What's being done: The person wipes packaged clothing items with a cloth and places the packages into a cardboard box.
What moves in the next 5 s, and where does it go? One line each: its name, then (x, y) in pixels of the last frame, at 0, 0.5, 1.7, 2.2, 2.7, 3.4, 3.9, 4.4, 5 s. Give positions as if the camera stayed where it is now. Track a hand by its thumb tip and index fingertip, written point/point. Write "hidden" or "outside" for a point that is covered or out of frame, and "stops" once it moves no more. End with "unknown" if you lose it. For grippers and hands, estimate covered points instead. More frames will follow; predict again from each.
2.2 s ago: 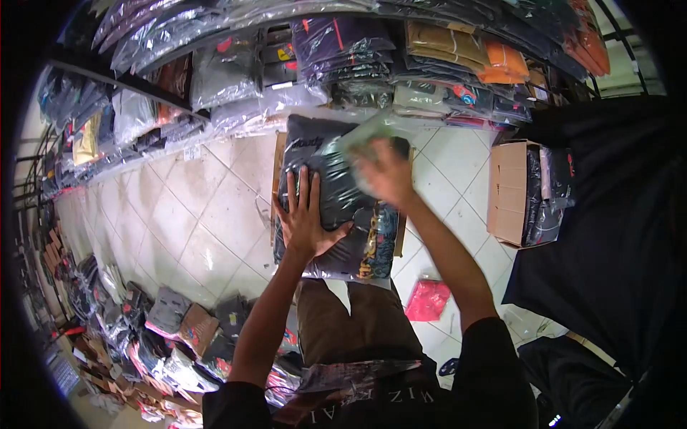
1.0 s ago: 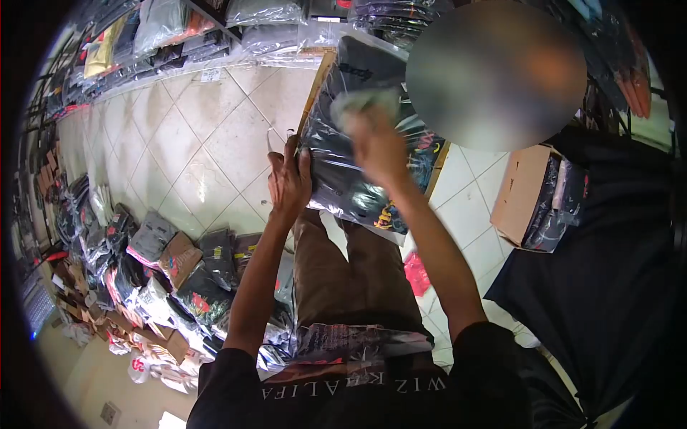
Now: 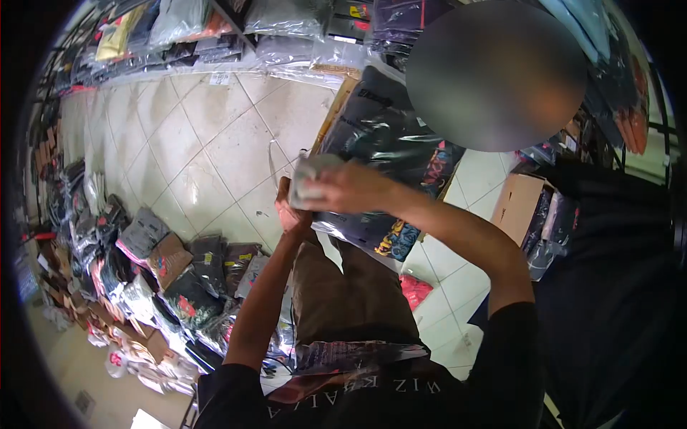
black printed garment in clear plastic bag: (381, 161) (382, 166) (399, 174) (397, 172) (386, 169) (399, 168) (400, 171) (393, 172) (397, 176)
grey-green wiping cloth: (311, 178) hidden (442, 163) (490, 132) (416, 68) (509, 140) (504, 213) (320, 243) (423, 128)
left hand: (309, 185)/(306, 181) (319, 183)/(307, 174) (397, 218)/(380, 163) (395, 221)/(378, 160) (395, 219)/(379, 161) (329, 177)/(339, 161) (326, 172)/(337, 156) (300, 143)/(329, 140) (368, 197)/(346, 150)
right hand: (330, 185)/(313, 181) (467, 120)/(462, 102) (425, 202)/(422, 181) (480, 125)/(480, 103) (420, 76)/(406, 63) (489, 151)/(489, 128) (498, 224)/(494, 206) (323, 260)/(308, 242) (429, 126)/(423, 111)

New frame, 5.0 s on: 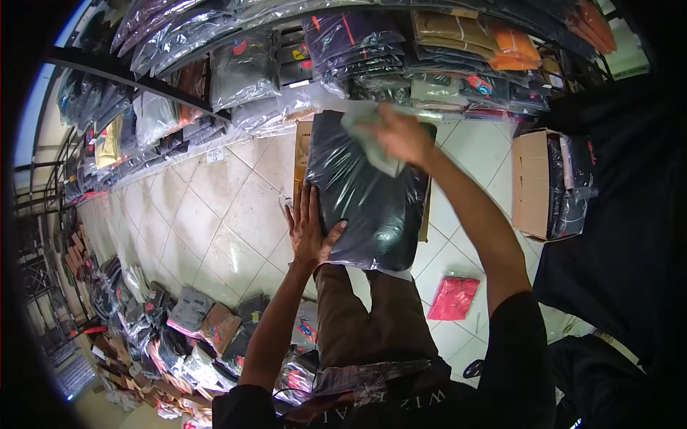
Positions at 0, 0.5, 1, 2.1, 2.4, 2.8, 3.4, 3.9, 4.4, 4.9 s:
black printed garment in clear plastic bag: (365, 193) (366, 195) hidden (362, 178) (364, 179) (367, 179) (369, 179) (286, 150) (509, 253) (538, 280)
grey-green wiping cloth: (372, 139) (324, 139) (402, 165) (390, 165) (339, 138) (440, 138) (456, 249) (381, 187) stops
right hand: (376, 135)/(367, 124) (338, 129)/(322, 111) (424, 180)/(421, 156) (380, 181)/(387, 147) (345, 120)/(339, 98) (422, 151)/(426, 117) (458, 251)/(477, 233) (416, 208)/(419, 187) (543, 307)/(534, 299) (561, 311)/(554, 312)

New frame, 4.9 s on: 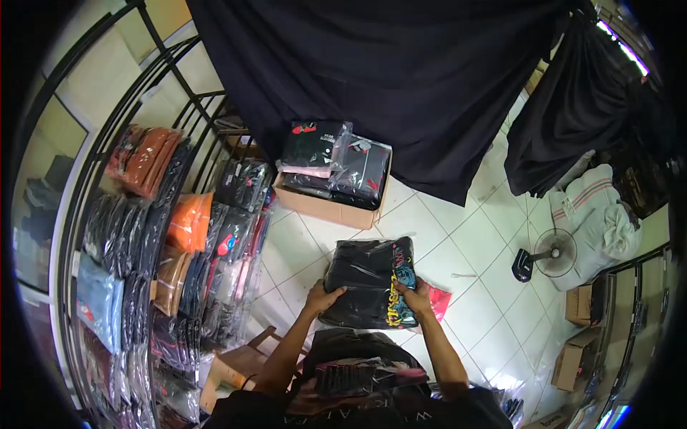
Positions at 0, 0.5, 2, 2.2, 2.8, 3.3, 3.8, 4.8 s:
black printed garment in clear plastic bag: (369, 283) (340, 180) (332, 195) stops
red garment in clear plastic bag: (434, 301) (434, 301) (434, 301) (434, 301) (425, 304) (415, 274) (352, 281) (271, 396)
left hand: (342, 287)/(330, 282) (318, 192)/(315, 169) (371, 235)/(375, 227) (391, 255)/(395, 248) (378, 278)/(380, 269) (387, 265)/(384, 255) (328, 301)/(299, 295) (267, 423)/(266, 419)
right hand: (396, 281)/(402, 280) (356, 189)/(346, 176) (409, 265)/(412, 259) (420, 284)/(422, 276) (414, 290)/(417, 282) (426, 276)/(432, 269) (374, 281)/(367, 261) (260, 365)/(259, 354)

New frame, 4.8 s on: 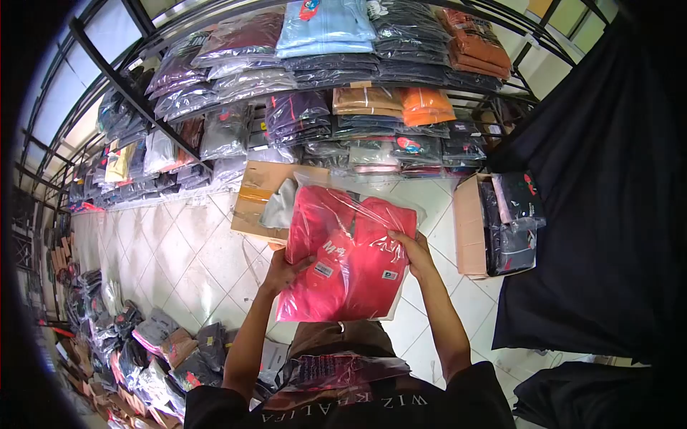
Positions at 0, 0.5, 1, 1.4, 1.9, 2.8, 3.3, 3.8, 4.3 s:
grey-green wiping cloth: (279, 206) (304, 197) (334, 187) (258, 156) (344, 173) (296, 196) (256, 242) (254, 255) (309, 181)
red garment in clear plastic bag: (346, 253) (249, 235) (237, 183) (276, 200) (273, 193) (272, 194) (273, 195) (273, 194) (277, 199)
left hand: (315, 260)/(310, 254) (235, 252)/(233, 236) (212, 193)/(214, 187) (268, 201)/(253, 167) (274, 196)/(252, 161) (259, 178)/(264, 165) (255, 171)/(264, 163) (262, 179)/(263, 161) (268, 186)/(263, 164)
right hand: (391, 233)/(393, 227) (324, 210)/(331, 201) (338, 180)/(346, 159) (255, 162)/(254, 142) (337, 166)/(343, 154) (292, 194)/(286, 179) (243, 247)/(233, 241) (247, 244)/(238, 232) (308, 176)/(306, 163)

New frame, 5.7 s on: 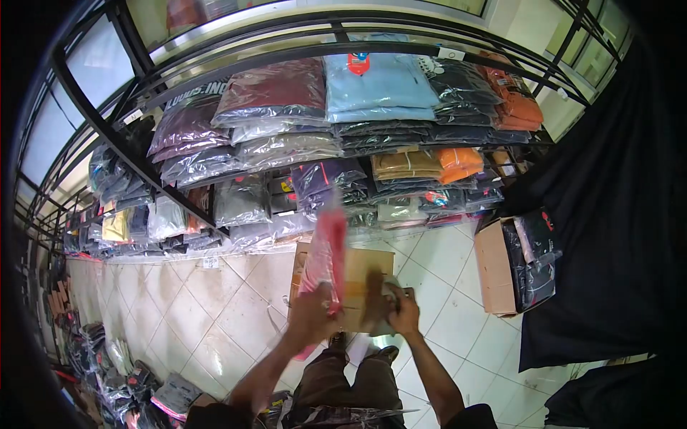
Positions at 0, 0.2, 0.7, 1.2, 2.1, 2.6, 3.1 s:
grey-green wiping cloth: (386, 306) (416, 299) (351, 290) (307, 250) (341, 322) (409, 297) (473, 308)
red garment in clear plastic bag: (324, 273) (333, 288) (339, 294) (338, 293) (348, 291) (340, 295) (488, 311)
left hand: (340, 309)/(331, 300) (374, 337)/(370, 324) (352, 314)/(326, 273) (351, 313)/(325, 274) (330, 277)/(327, 253) (322, 288)/(315, 281) (499, 337)/(501, 323)
right hand: (393, 302)/(390, 287) (421, 292)/(424, 278) (362, 300)/(349, 285) (325, 263)/(310, 253) (335, 340)/(329, 330) (394, 305)/(400, 288) (498, 309)/(480, 301)

